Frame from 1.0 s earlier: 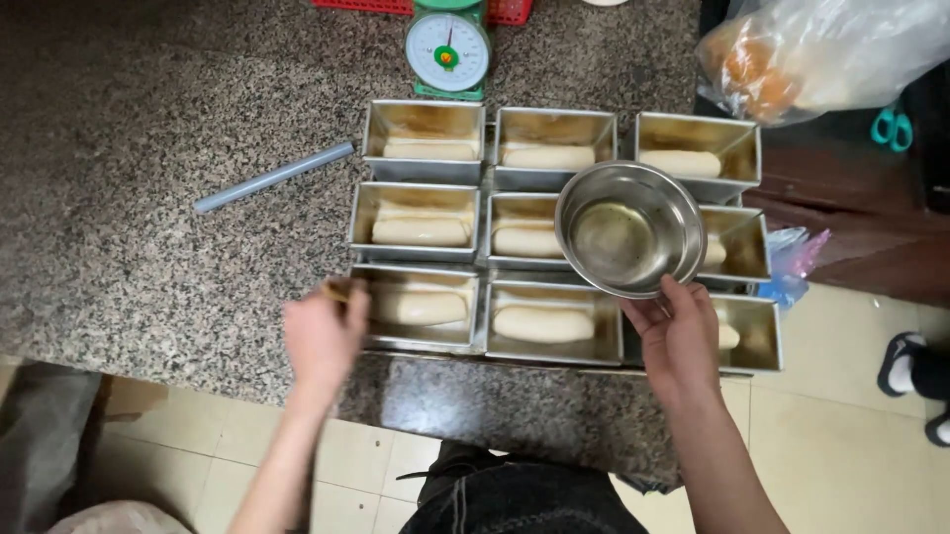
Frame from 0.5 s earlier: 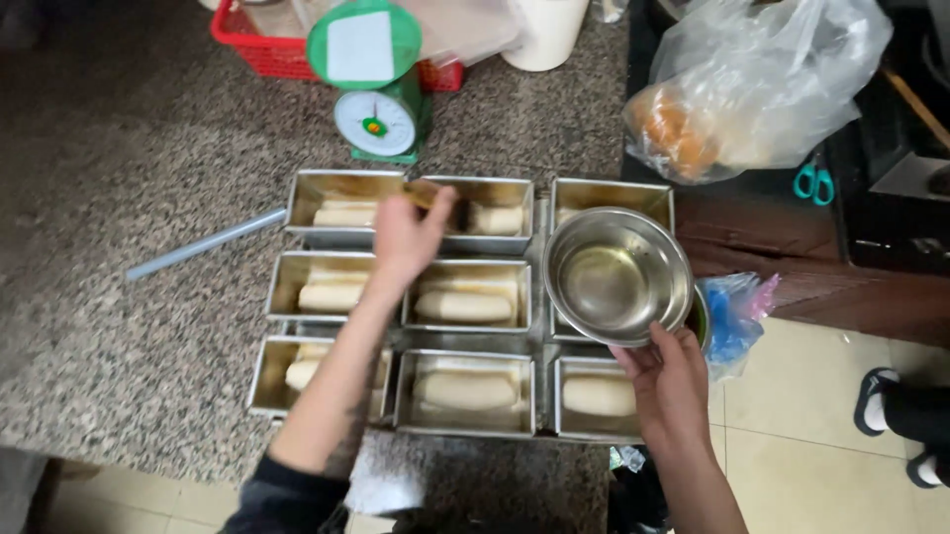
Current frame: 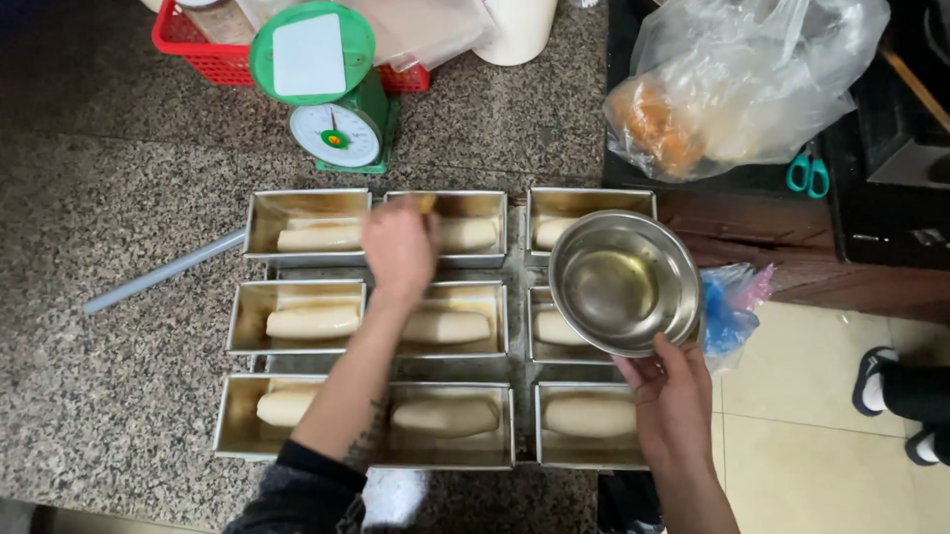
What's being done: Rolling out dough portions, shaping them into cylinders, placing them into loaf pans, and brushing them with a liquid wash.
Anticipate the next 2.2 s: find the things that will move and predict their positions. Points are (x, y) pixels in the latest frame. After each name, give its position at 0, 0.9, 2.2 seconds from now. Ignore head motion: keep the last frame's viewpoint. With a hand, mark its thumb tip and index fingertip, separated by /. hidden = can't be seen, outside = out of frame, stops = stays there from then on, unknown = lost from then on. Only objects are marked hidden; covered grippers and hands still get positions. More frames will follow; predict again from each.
stainless steel bowl: (625, 283) (609, 292) (624, 358)
wooden pastry brush: (422, 208) (343, 253) (359, 310)
left hand: (430, 216)/(415, 215) (353, 236)/(360, 271) (375, 301)/(361, 317)
right hand: (658, 336)/(665, 345) (642, 345)/(654, 359) (666, 417)/(669, 404)

